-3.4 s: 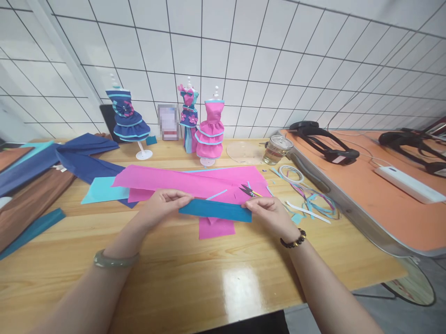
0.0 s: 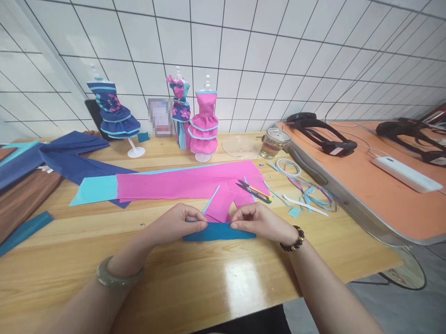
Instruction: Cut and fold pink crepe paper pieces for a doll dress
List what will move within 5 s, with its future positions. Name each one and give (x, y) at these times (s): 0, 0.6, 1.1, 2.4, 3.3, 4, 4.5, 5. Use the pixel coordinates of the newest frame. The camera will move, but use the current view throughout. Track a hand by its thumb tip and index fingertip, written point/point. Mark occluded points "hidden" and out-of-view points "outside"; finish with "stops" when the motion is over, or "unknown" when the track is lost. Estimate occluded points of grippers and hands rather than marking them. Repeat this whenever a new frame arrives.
teal fabric strip: (220, 232) (220, 237) (222, 243) (223, 238) (225, 252) (220, 255) stops
small pink piece with blue trim: (220, 203) (220, 203) (220, 203) (220, 203) (220, 203) (219, 203) (222, 187) (223, 185)
left hand: (208, 224)/(207, 231) (207, 228)/(204, 235) (206, 236)/(196, 245) (203, 233)/(187, 243) (196, 249)/(181, 256) (199, 215)/(198, 221) (198, 216)/(197, 221) (199, 212)/(200, 217)
right hand: (233, 228)/(233, 230) (232, 230)/(235, 241) (233, 238)/(235, 241) (234, 227)/(242, 233) (236, 248)/(240, 248) (232, 219)/(233, 224) (237, 204)/(229, 191) (233, 207)/(226, 197)

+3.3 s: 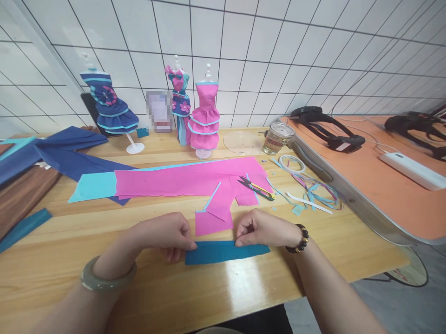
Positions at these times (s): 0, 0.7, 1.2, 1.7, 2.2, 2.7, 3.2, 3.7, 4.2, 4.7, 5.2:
small pink piece with blue trim: (210, 225) (210, 225) (211, 224) (209, 221) (213, 222) (213, 233) (200, 209) (197, 204) (197, 203) (195, 205) (194, 207)
small pink piece with blue trim: (221, 200) (220, 201) (223, 184) stops
black and yellow thread snips: (256, 188) (256, 188) (256, 188) (256, 188) (256, 188) (256, 188) (252, 187) (261, 176) (261, 181) (258, 181) (260, 188)
small pink piece with blue edge: (246, 196) (246, 196) (246, 196) (246, 196) (246, 196) (246, 196) (246, 196) (248, 184) (248, 191) (250, 184) (249, 176)
left hand: (196, 247)/(181, 255) (200, 213)/(198, 219) (198, 214)/(197, 219) (200, 210)/(201, 214) (204, 211)/(205, 213) (214, 222)/(218, 213) (204, 200)/(203, 199) (202, 199)/(204, 191) (202, 198)/(205, 194) (201, 197)/(203, 197) (202, 199)/(204, 199)
right hand: (238, 247)/(241, 247) (234, 217)/(234, 222) (239, 202)/(231, 189) (235, 204)/(227, 194) (228, 210)/(226, 214) (225, 216)/(222, 221) (258, 193)/(248, 183) (265, 183)/(260, 172) (265, 186)/(260, 178) (260, 188)/(252, 176) (255, 191)/(252, 179)

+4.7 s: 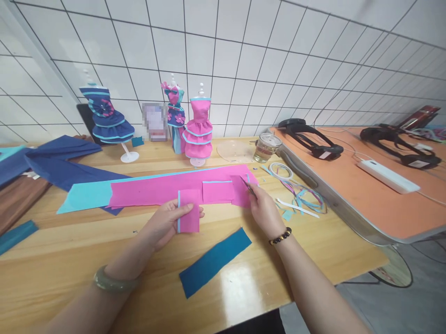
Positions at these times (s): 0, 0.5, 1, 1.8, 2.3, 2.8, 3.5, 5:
small pink piece with blue trim: (189, 212) (190, 213) (189, 213) (194, 221) (190, 212) (203, 215) (224, 203) (189, 205)
black and yellow thread snips: (249, 187) (251, 194) (251, 197) (229, 224) (231, 211) (226, 220) (242, 203) (225, 206)
left hand: (195, 204)/(197, 204) (196, 207)/(199, 206) (196, 207)/(198, 206) (202, 218)/(209, 212) (196, 206)/(203, 199) (199, 204)/(208, 202) (187, 203)/(185, 191) (195, 203)/(195, 193)
right hand: (252, 195)/(244, 183) (246, 198)/(244, 186) (245, 200)/(243, 186) (226, 226)/(220, 226) (224, 221)/(220, 218) (218, 230)/(209, 225) (233, 209)/(225, 208) (227, 206)/(216, 207)

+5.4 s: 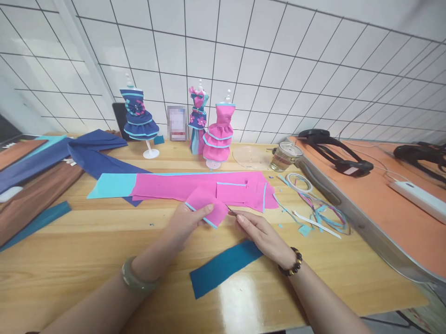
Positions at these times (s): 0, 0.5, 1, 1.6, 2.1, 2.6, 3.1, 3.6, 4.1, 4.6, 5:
black and yellow thread snips: (235, 213) (236, 214) (235, 215) (257, 203) (253, 203) (234, 218) (234, 219) (236, 217) stops
right hand: (239, 217)/(226, 213) (241, 215)/(228, 219) (239, 217)/(246, 234) (254, 207)/(253, 198) (251, 208)/(250, 200) (237, 221)/(229, 227) (236, 220)/(228, 226) (239, 217)/(231, 226) (238, 218)/(228, 223) stops

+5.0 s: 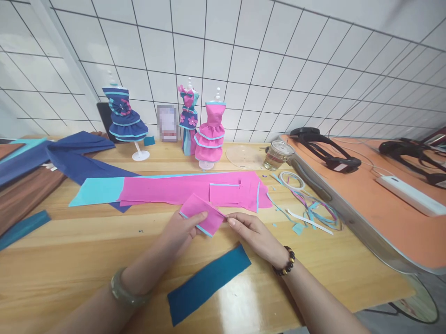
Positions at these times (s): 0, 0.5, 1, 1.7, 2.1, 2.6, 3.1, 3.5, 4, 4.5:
left hand: (210, 212)/(209, 206) (211, 211)/(211, 207) (213, 213)/(211, 210) (213, 212)/(211, 208) (212, 208)/(212, 206) (208, 206)/(210, 203) (213, 208)/(213, 206) (211, 208)/(213, 206) (213, 212)/(213, 206) (216, 217)/(216, 212)
right hand: (230, 220)/(219, 223) (231, 218)/(222, 225) (231, 218)/(223, 225) (231, 219)/(223, 225) (231, 219)/(225, 227) (230, 221)/(222, 227) (230, 219)/(223, 229) (229, 219)/(226, 231) stops

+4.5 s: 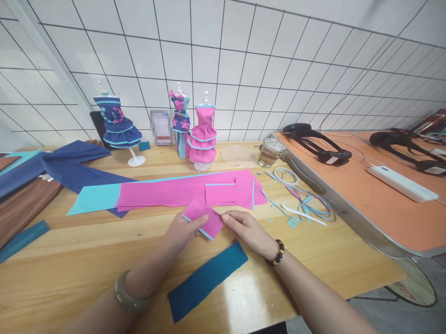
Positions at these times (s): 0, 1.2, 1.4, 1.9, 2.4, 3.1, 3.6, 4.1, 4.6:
small pink piece with blue trim: (203, 218) (204, 219) (205, 220) (206, 221) (208, 223) (209, 223) (210, 225) stops
left hand: (210, 216)/(211, 212) (210, 217)/(210, 213) (210, 217)/(211, 214) (211, 218)/(212, 214) (213, 221)/(215, 215) (214, 220)/(215, 212) (215, 223)/(218, 215) (216, 225)/(219, 218) (216, 225)/(220, 219)
right hand: (223, 215)/(222, 228) (223, 215)/(220, 221) (223, 216)/(219, 208) stops

